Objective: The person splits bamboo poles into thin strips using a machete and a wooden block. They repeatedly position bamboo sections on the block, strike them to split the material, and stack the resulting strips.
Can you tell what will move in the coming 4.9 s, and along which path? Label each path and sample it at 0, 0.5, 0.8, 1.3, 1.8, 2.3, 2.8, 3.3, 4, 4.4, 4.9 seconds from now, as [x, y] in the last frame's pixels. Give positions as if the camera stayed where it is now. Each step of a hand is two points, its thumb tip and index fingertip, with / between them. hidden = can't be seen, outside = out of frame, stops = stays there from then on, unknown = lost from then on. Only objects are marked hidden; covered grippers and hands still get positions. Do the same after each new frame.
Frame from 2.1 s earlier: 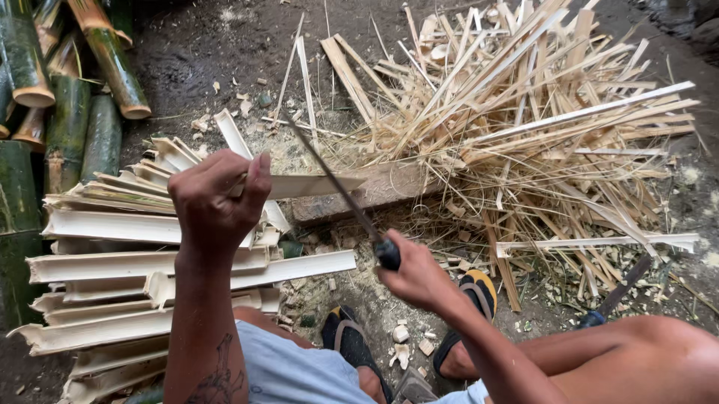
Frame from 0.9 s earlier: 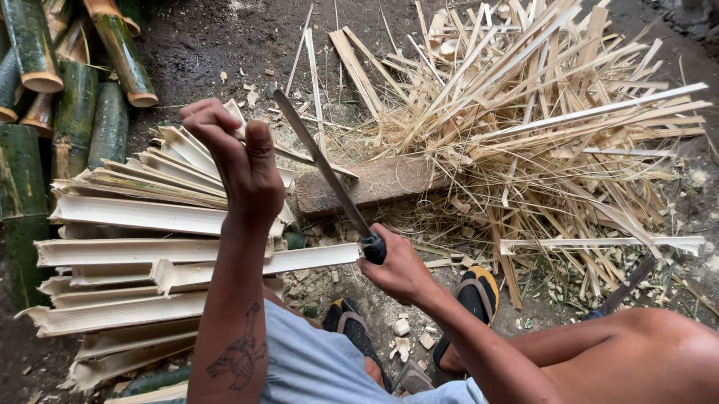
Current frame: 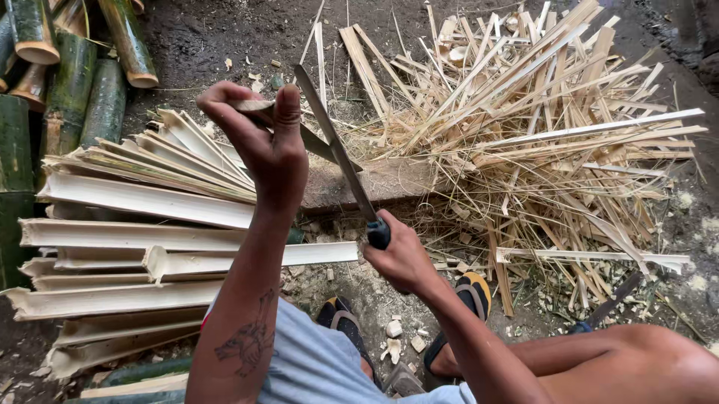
machete with dark handle: [343, 163] [377, 201] [393, 201] [408, 219] [337, 211] [333, 204] [359, 200] [366, 168] [402, 203] [368, 182] [372, 183]
split bamboo slat: [306, 137] [284, 135] [314, 148] [291, 112] [321, 168] [312, 155] [305, 141] [341, 142] [330, 154] [315, 130] [322, 129]
left hand: [290, 96]/[251, 98] [247, 89]/[218, 97] [259, 109]/[303, 141] [328, 137]/[331, 129] [228, 140]/[260, 127] [224, 126]/[252, 128] [207, 107]/[241, 95] [274, 111]/[317, 123] [271, 115]/[301, 111] [317, 109]/[280, 89] [322, 98]/[249, 95]
right hand: [361, 247]/[374, 244] [388, 246]/[394, 242] [409, 250]/[413, 242] [403, 252]/[416, 246] [357, 254]/[367, 259] [362, 256]/[371, 261] [372, 246]/[381, 248] [374, 234]/[382, 244] [408, 231]/[413, 237] [386, 239]/[392, 242] [381, 233]/[387, 241]

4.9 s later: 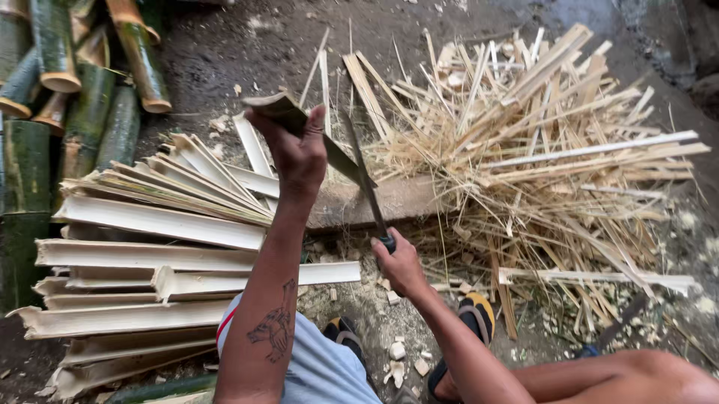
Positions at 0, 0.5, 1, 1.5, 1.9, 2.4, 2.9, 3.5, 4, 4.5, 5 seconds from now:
machete with dark handle: [370, 193] [379, 224] outside outside [144, 387] [197, 284] [163, 295] [351, 190] [353, 195] [372, 205] [416, 167]
split bamboo slat: [320, 143] [244, 111] outside outside outside outside outside hidden hidden hidden hidden
split bamboo slat: [140, 316] [140, 316] [140, 316] [140, 316] [140, 316] [136, 284] outside [268, 150] [295, 153] [290, 158] [359, 150]
left hand: [320, 111]/[248, 108] [271, 115]/[279, 116] outside outside outside [211, 306]/[213, 298] outside [241, 124]/[242, 134] [270, 133]/[265, 130] [278, 140]/[269, 137] [379, 164]/[366, 143]
right hand: [378, 243]/[384, 251] [378, 257]/[389, 262] outside outside outside/[204, 401] [235, 340]/[256, 324] [184, 354]/[207, 336] [353, 247]/[367, 230] [363, 240]/[370, 236] [385, 244]/[391, 241] [407, 226]/[416, 213]

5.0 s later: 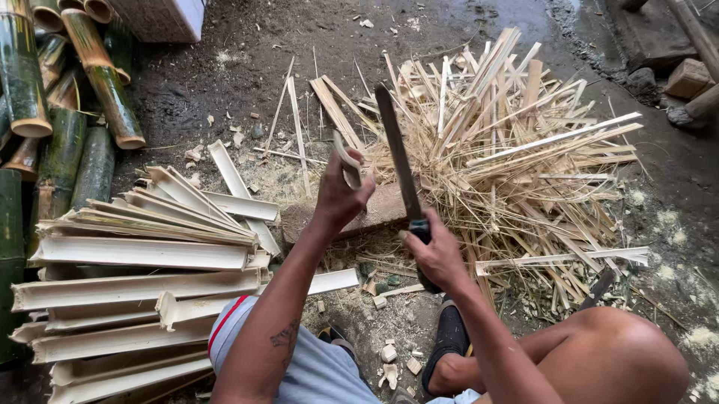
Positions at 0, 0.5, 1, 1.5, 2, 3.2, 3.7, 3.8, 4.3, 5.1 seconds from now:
machete with dark handle: [404, 180] [388, 145] [391, 158] [399, 157] [402, 159] [373, 159] [367, 166] [370, 164] [350, 151] [340, 196]
split bamboo slat: [351, 168] [384, 197] [387, 202] [391, 200] [391, 197] [380, 208] [333, 202] [334, 199] [359, 142] [367, 153]
left hand: [370, 179]/[356, 161] [401, 216]/[391, 190] [403, 215]/[395, 190] [404, 217]/[393, 196] [407, 214]/[392, 194] [396, 218]/[380, 199] [324, 5]/[308, 11] outside [317, 42]/[315, 57] [325, 127]/[325, 135]
right hand: [402, 235]/[409, 223] [404, 262]/[407, 228] [409, 269]/[410, 224] [419, 268]/[417, 229] [419, 270]/[422, 221] [408, 276]/[426, 245] [414, 256]/[427, 245] [416, 260]/[424, 237] [386, 216]/[387, 204] [368, 242]/[373, 238]

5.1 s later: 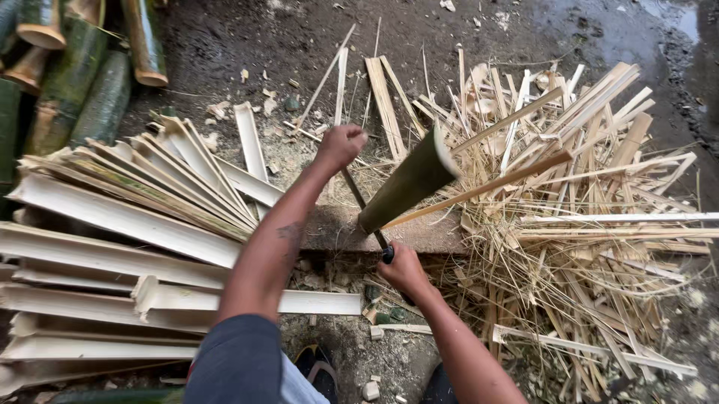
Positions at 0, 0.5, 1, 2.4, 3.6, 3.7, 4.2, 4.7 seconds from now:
machete with dark handle: [366, 213] [356, 221] [367, 224] [442, 232] [341, 254] [319, 241] [377, 240] [378, 258]
split bamboo slat: [410, 182] [320, 206] [326, 221] [324, 242] [321, 249] [323, 247] [320, 223] [313, 223]
left hand: [366, 136]/[363, 143] [312, 162]/[316, 158] [315, 169]/[319, 168] [298, 212]/[305, 206] [273, 235]/[259, 210] [271, 234]/[262, 209] [256, 207]/[255, 194] [259, 182]/[261, 194]
right hand: [385, 268]/[391, 265] [362, 267]/[363, 261] [374, 269]/[379, 262] [426, 267]/[430, 267] [359, 318]/[369, 308] [361, 315]/[365, 310] [376, 294]/[384, 287] [383, 306]/[385, 302]

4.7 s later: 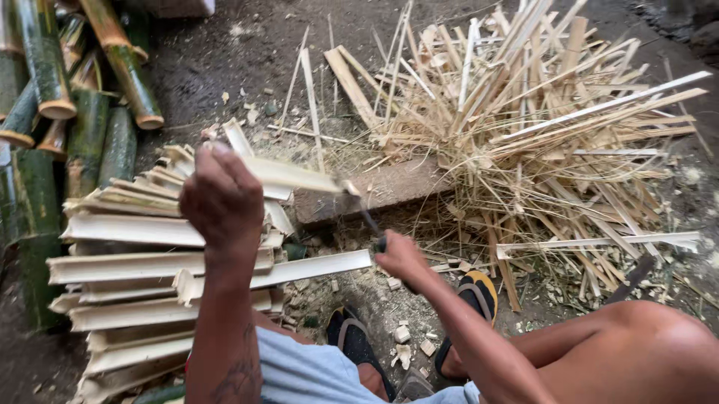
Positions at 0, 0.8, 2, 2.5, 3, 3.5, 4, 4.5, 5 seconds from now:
machete with dark handle: [365, 213] [350, 199] [326, 195] [365, 203] [359, 199] [372, 199] [386, 223] [330, 181] [360, 200]
split bamboo slat: [281, 175] [268, 183] [298, 196] [281, 181] [292, 191] [295, 178] [300, 165] [299, 164] [292, 160]
left hand: [221, 145]/[228, 159] [190, 160]/[205, 181] [271, 177]/[266, 196] [221, 146]/[228, 176] [268, 174]/[269, 191] [263, 154]/[259, 175] [274, 139]/[260, 127] [281, 141]/[263, 143] [272, 129]/[256, 140]
right hand: [380, 255]/[382, 251] [364, 240]/[369, 233] [352, 273]/[362, 267] [375, 241]/[380, 237] [395, 266]/[394, 259] [396, 242]/[403, 235] [396, 266]/[402, 262] [366, 261]/[376, 257] [387, 256]/[388, 248]

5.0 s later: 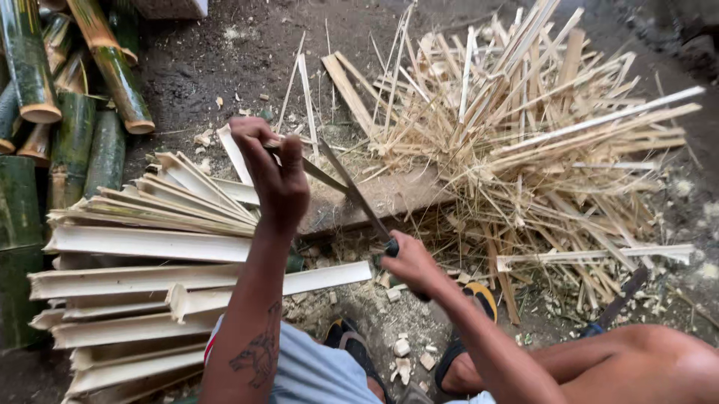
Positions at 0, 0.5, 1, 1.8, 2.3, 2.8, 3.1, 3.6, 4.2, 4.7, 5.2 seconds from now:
machete with dark handle: [365, 208] [348, 182] [378, 214] [410, 223] [332, 222] [327, 216] [358, 212] [385, 233] [388, 224] [393, 225] [387, 219]
split bamboo slat: [309, 168] [309, 157] [308, 160] [310, 129] [333, 203] [321, 187] [304, 184] [292, 180] [311, 192] [318, 183] [307, 158]
left hand: [291, 137]/[273, 148] [287, 117]/[268, 127] [282, 124]/[259, 127] [342, 149]/[341, 136] [282, 190]/[288, 183] [260, 162]/[263, 161] [233, 158]/[239, 158] [206, 147]/[243, 138] [235, 148]/[276, 158] [271, 133]/[291, 127] [295, 121]/[262, 116]
right hand: [390, 264]/[392, 256] [367, 252]/[376, 249] [386, 256]/[390, 251] [409, 266]/[419, 261] [363, 286]/[371, 281] [369, 284]/[373, 275] [380, 271]/[382, 268] [396, 273]/[400, 273] [395, 263]/[398, 259] [400, 265]/[405, 262] [394, 261]/[400, 256]

